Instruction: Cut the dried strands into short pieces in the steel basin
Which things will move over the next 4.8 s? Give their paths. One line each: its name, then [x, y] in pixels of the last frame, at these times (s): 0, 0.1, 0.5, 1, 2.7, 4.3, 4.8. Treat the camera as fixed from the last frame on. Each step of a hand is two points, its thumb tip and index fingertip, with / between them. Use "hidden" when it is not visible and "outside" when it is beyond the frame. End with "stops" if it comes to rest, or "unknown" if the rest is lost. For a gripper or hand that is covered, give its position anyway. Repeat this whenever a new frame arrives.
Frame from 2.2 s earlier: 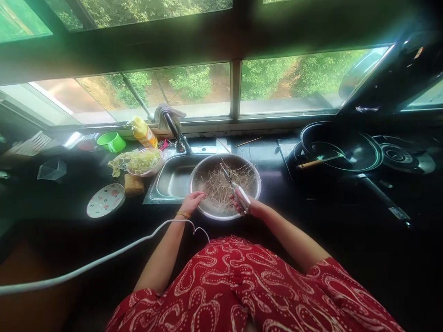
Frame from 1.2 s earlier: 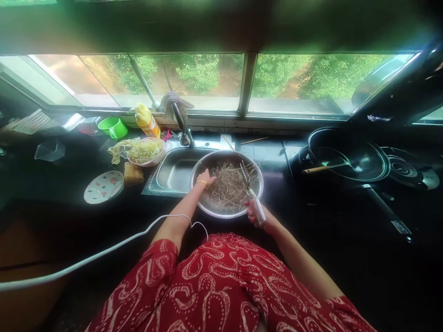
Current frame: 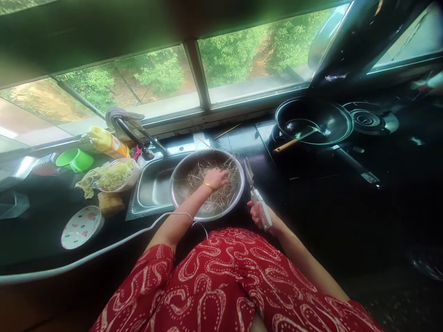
steel kitchen scissors: [255, 194] [255, 195] [247, 194] [230, 201] [222, 209] [229, 201] [209, 202]
left hand: [225, 180]/[225, 175] [219, 172]/[218, 174] [173, 153]/[174, 155] [180, 165]/[181, 167] [172, 173]/[172, 175] [176, 154]/[175, 158] [191, 185]/[190, 190]
right hand: [254, 202]/[248, 205] [256, 202]/[249, 205] [246, 201]/[241, 205] [234, 206]/[228, 215] [218, 212]/[224, 222] [230, 207]/[225, 214] [206, 201]/[208, 216]

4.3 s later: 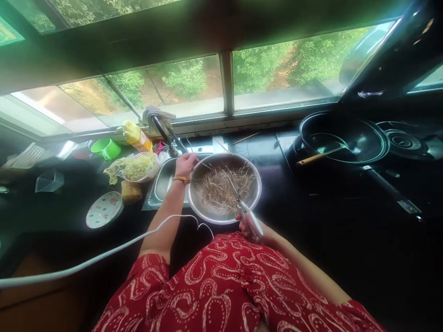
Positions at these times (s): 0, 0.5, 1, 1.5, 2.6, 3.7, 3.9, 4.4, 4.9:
steel kitchen scissors: [244, 207] [223, 204] [239, 207] [267, 213] [278, 218] [290, 219] [282, 213] [254, 206] [251, 209]
left hand: [198, 154]/[196, 158] [208, 185]/[205, 190] [215, 181]/[214, 185] [233, 152]/[232, 155] [223, 144]/[223, 147] [244, 163]/[242, 169] [229, 152]/[226, 157] [194, 159]/[197, 162] [208, 169]/[212, 169]
right hand: [245, 212]/[237, 220] [220, 203]/[220, 218] [237, 227]/[243, 222] [261, 221]/[260, 222] [282, 225]/[266, 224] [296, 228]/[276, 223] [288, 222]/[270, 218] [258, 217]/[245, 216] [254, 220]/[243, 221]

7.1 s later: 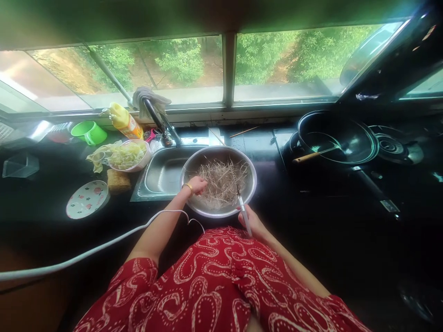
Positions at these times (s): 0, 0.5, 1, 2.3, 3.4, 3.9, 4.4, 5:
steel kitchen scissors: [242, 205] [265, 203] [247, 200] [233, 184] [230, 186] [233, 188] [261, 201] [241, 203]
left hand: [208, 184]/[206, 189] [240, 178]/[236, 176] [215, 156]/[217, 155] [219, 177]/[221, 181] [217, 173]/[221, 174] [209, 166]/[212, 165] unknown
right hand: [237, 216]/[239, 212] [259, 213]/[256, 210] [246, 214]/[239, 209] [233, 187]/[228, 196] [226, 188]/[225, 199] [230, 195]/[234, 202] [266, 214]/[251, 212] [246, 213]/[234, 217]

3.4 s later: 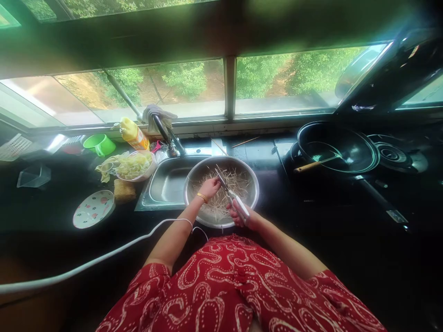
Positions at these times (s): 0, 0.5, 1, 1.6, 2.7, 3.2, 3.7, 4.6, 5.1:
steel kitchen scissors: [233, 196] [236, 197] [264, 211] [244, 213] [230, 209] hidden hidden [223, 202] [249, 200]
left hand: [220, 183]/[224, 184] [212, 176]/[215, 175] unknown
right hand: [229, 197]/[229, 208] [233, 204]/[237, 211] [270, 224]/[254, 222] [249, 223]/[238, 227] [234, 212]/[226, 226] unknown

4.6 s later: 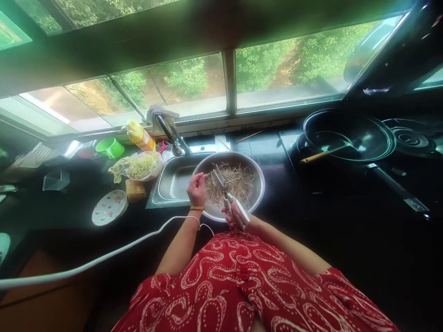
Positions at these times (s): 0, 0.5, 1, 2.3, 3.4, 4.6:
steel kitchen scissors: [229, 196] [255, 194] [269, 199] [229, 201] [281, 210] [255, 209]
left hand: [204, 176]/[203, 175] [203, 166]/[205, 173] [218, 190]/[220, 188] [210, 183]/[209, 185] [237, 178]/[238, 179] [185, 151]/[189, 150]
right hand: [231, 201]/[223, 211] [258, 200]/[244, 207] [274, 207]/[257, 211] [226, 204]/[227, 217] [273, 225]/[279, 207] [259, 215]/[245, 210]

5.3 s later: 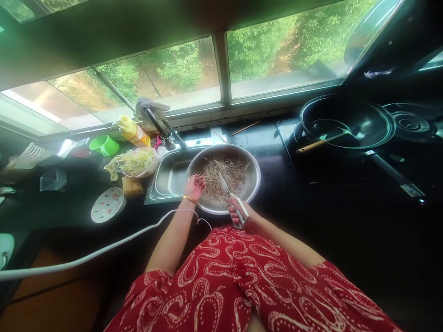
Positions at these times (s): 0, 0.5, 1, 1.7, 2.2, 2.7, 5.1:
steel kitchen scissors: [233, 196] [251, 200] [254, 196] [240, 198] [236, 201] hidden [250, 201]
left hand: [196, 175]/[197, 175] [204, 177]/[206, 174] [207, 164]/[206, 163] [218, 178]/[216, 181] [213, 185]/[212, 184] [232, 186]/[236, 180] [205, 158]/[203, 162]
right hand: [227, 196]/[228, 201] [244, 208]/[248, 194] [250, 204]/[247, 195] [237, 207]/[235, 201] [231, 206]/[232, 201] unknown

